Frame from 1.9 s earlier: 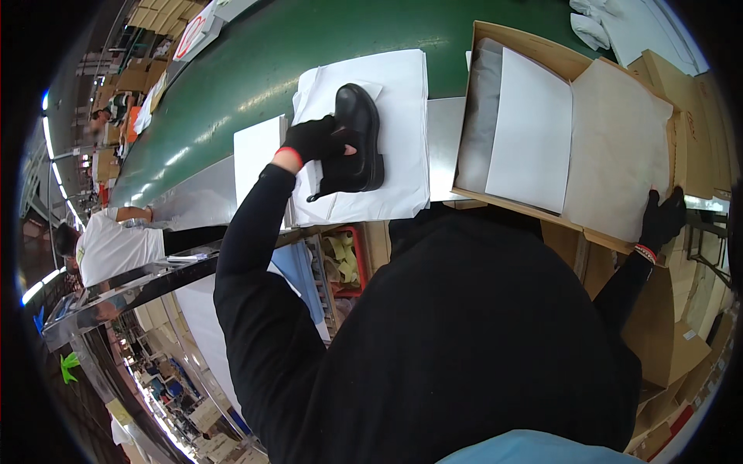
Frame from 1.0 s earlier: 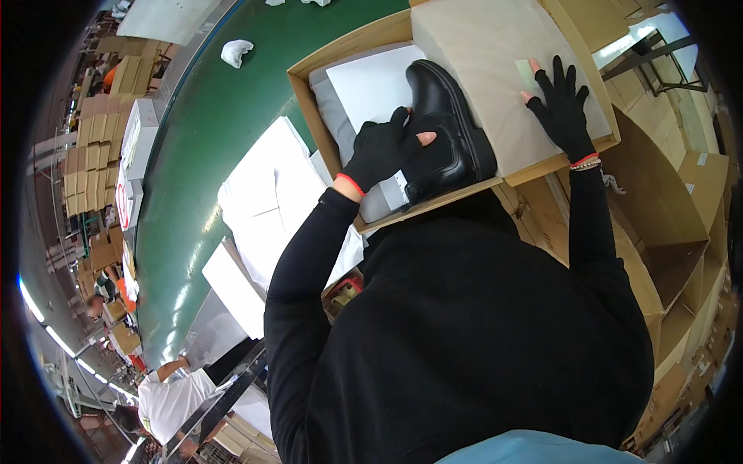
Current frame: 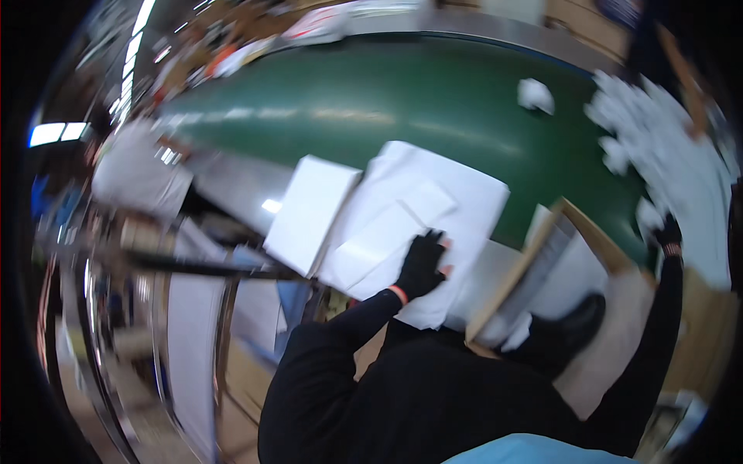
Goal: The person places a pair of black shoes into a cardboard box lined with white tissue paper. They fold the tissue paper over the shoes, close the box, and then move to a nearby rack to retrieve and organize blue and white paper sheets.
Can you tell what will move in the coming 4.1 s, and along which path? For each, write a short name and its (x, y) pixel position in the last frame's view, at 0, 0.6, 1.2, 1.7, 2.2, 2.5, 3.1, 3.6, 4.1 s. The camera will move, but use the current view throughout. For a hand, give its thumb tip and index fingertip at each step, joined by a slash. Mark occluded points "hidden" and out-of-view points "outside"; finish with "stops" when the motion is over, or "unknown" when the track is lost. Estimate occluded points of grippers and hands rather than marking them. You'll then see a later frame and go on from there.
translucent tissue box liner: (609, 342) (609, 342) (609, 342) (609, 342) (609, 342) (609, 342) (609, 342) (596, 338) (555, 300)
small white paper wad: (648, 216) (630, 228) (527, 266) (509, 341) (535, 357) (558, 335) (608, 281) (603, 292) hidden
left hand: (447, 267)/(446, 240) (442, 270)/(442, 243) (512, 309)/(514, 274) (497, 379)/(519, 346) (520, 358)/(543, 356) (534, 329)/(568, 306) (588, 279)/(607, 265) (511, 318)/(534, 281) (488, 324)/(502, 326)
right hand: (655, 229)/(669, 210) (635, 225)/(647, 198) (553, 278)/(540, 241) (534, 318)/(532, 306) (514, 350)/(547, 317) (566, 337)/(596, 316) (628, 369)/(645, 366) (614, 332)/(617, 309) (561, 342)/(574, 322)

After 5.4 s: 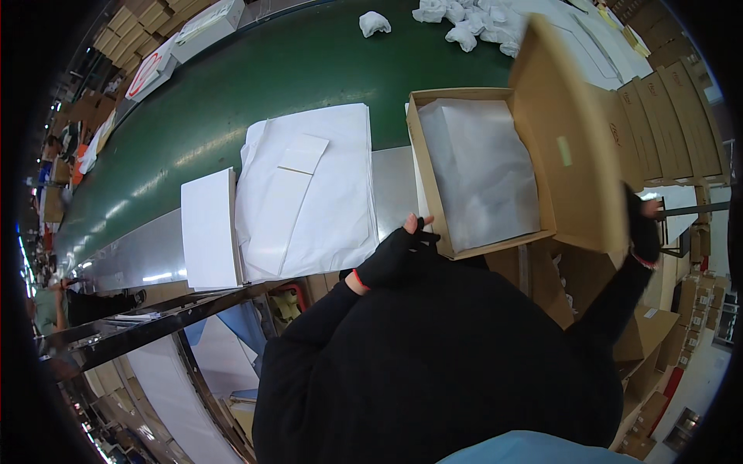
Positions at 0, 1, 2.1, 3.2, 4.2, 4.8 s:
cardboard shoe box: (517, 168) (586, 146) hidden hidden hidden hidden
banded bundle of white card strips: (286, 200) (286, 200) (286, 200) (286, 200) (290, 203) (210, 241)
beige stuffing paper: hidden (463, 154) (463, 154) (463, 154) (463, 154) (390, 171)
left hand: (412, 215)/(430, 220) (527, 188)/(520, 136) (341, 297)/(337, 298) (354, 320)/(350, 314) (275, 219)/(257, 209) (278, 237)/(232, 219)
right hand: (647, 207)/(606, 184) (632, 202)/(623, 185) (500, 176)/(520, 148) (471, 179)/(487, 152) (480, 190)/(491, 153) (432, 187)/(427, 181)

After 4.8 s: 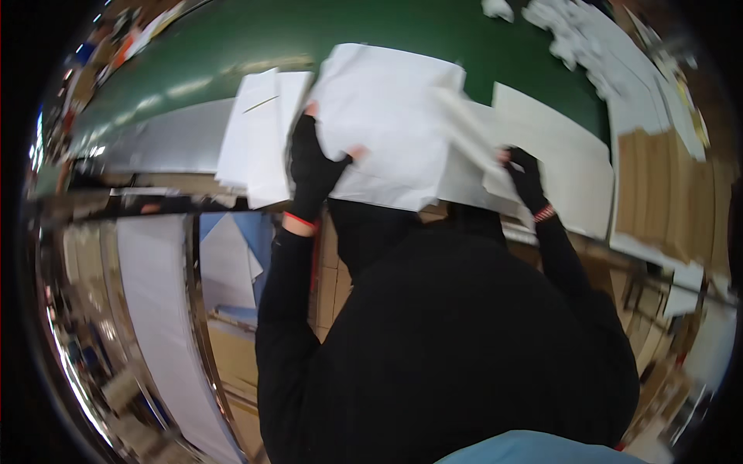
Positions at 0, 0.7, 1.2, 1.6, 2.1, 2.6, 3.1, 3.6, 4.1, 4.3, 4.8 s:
beige stuffing paper: (474, 133) (422, 120) (366, 78) (364, 81) (425, 116) (388, 141) (389, 148) (395, 140) hidden hidden hidden
white tissue sheet: (383, 125) (383, 125) (383, 125) (383, 125) (395, 94) (412, 182) (410, 184) (404, 171) (400, 136) (412, 144) (430, 172)
left hand: (355, 145)/(315, 108) (351, 136)/(322, 116) (337, 105)/(347, 78) (357, 101)/(352, 86) (421, 122)/(427, 109) (414, 164)/(414, 159) (404, 188)/(396, 161) (400, 170)/(396, 142) (398, 120)/(389, 115) (393, 126)/(389, 117) (414, 130)/(401, 110)
right hand: (507, 164)/(504, 156) (546, 168)/(550, 161) (427, 163)/(424, 147) (437, 156)/(437, 150) (451, 168)/(449, 155) (447, 170)/(446, 156) (424, 183)/(419, 162) (418, 169)/(402, 144) (418, 145)/(414, 144) (418, 140)/(412, 130) (444, 190)/(434, 166)

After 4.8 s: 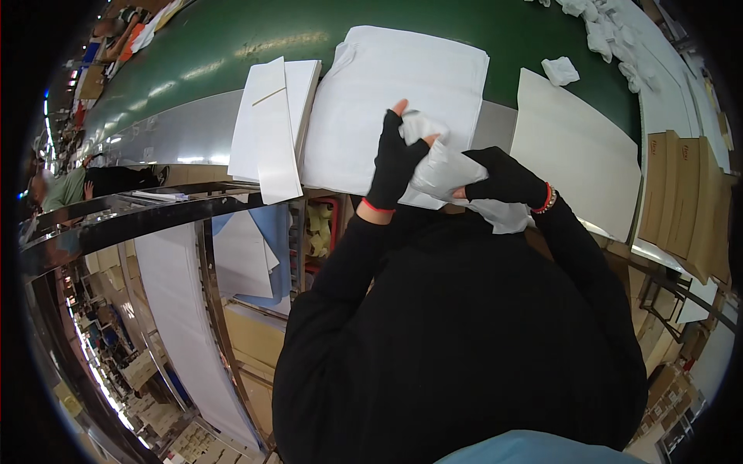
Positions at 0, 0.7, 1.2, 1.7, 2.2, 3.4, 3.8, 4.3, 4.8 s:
white tissue sheet: (447, 172) (479, 186) (418, 157) (416, 215) (485, 185) hidden hidden hidden hidden
loose stack of white sheets: (244, 255) (244, 255) (244, 255) (244, 255) (244, 255) (247, 256) (250, 245) (241, 243) (322, 297)
left hand: (429, 130)/(415, 105) (431, 157)/(445, 140) (470, 155)/(449, 119) (430, 116)/(450, 142) (449, 148)/(458, 127) (259, 282)/(255, 275) (278, 270)/(255, 268) (250, 263)/(251, 255) (275, 356)/(284, 330)
right hand: (460, 196)/(451, 168) (503, 213)/(483, 173) (495, 133)/(485, 102) (506, 134)/(485, 129) (476, 156)/(465, 135) (572, 233)/(592, 214) (542, 254)/(560, 226) (526, 276)/(540, 248) (503, 281)/(512, 256)

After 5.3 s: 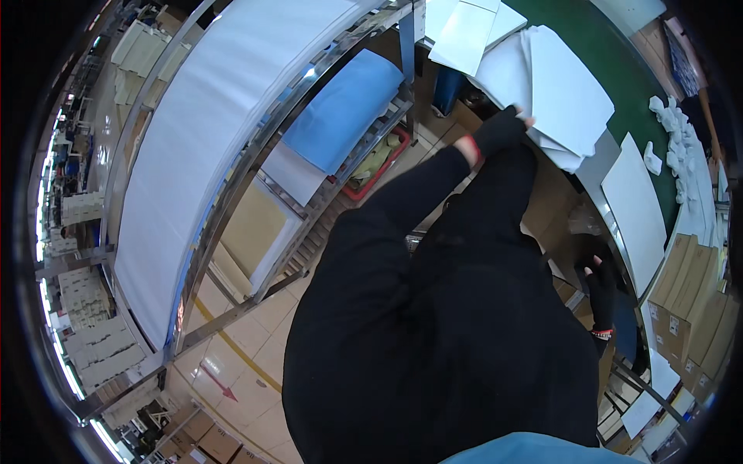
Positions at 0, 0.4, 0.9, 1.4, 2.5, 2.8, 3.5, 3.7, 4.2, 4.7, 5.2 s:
long blue paper sheet: (345, 110) (351, 102) (347, 105) (342, 122) (337, 134) (345, 151) (486, 149) (598, 138) (657, 198) (631, 199) (644, 188)
left hand: (533, 122)/(527, 118) (346, 127)/(348, 126) (328, 112)/(339, 103) (331, 144)/(345, 134) (325, 154)/(339, 151) (319, 210)/(330, 214) (411, 285)/(384, 262) (540, 239)/(490, 198) (627, 170)/(614, 162) (610, 194)/(620, 162) (662, 168)/(650, 165)
right hand: (589, 274)/(596, 259) (580, 249)/(585, 234) (576, 265)/(583, 249) (564, 254)/(570, 235) (484, 131)/(466, 147) (394, 122)/(384, 141) (556, 146)/(544, 145) (645, 179)/(638, 166) (638, 267)/(642, 261) (628, 247)/(633, 257) (634, 179)/(640, 163)

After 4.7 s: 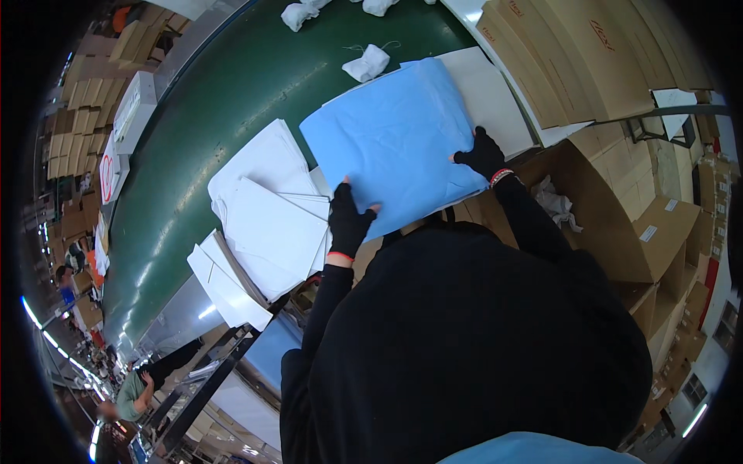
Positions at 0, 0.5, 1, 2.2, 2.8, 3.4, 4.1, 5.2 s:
long blue paper sheet: (395, 145) (382, 144) (345, 183) (383, 165) (359, 156) (293, 163) stops
left hand: (377, 205)/(344, 177) (338, 178)/(338, 178) (233, 253)/(226, 242) (235, 248)/(226, 242) (303, 260)/(294, 260) (341, 429)/(340, 429) (340, 448)/(336, 451) (348, 449)/(342, 450)
right hand: (453, 161)/(474, 136) (349, 241)/(337, 196) (393, 183)/(396, 152) (566, 81)/(557, 75) (468, 80)/(458, 59) (268, 303)/(251, 302) (232, 375)/(234, 376) (242, 364)/(238, 374)

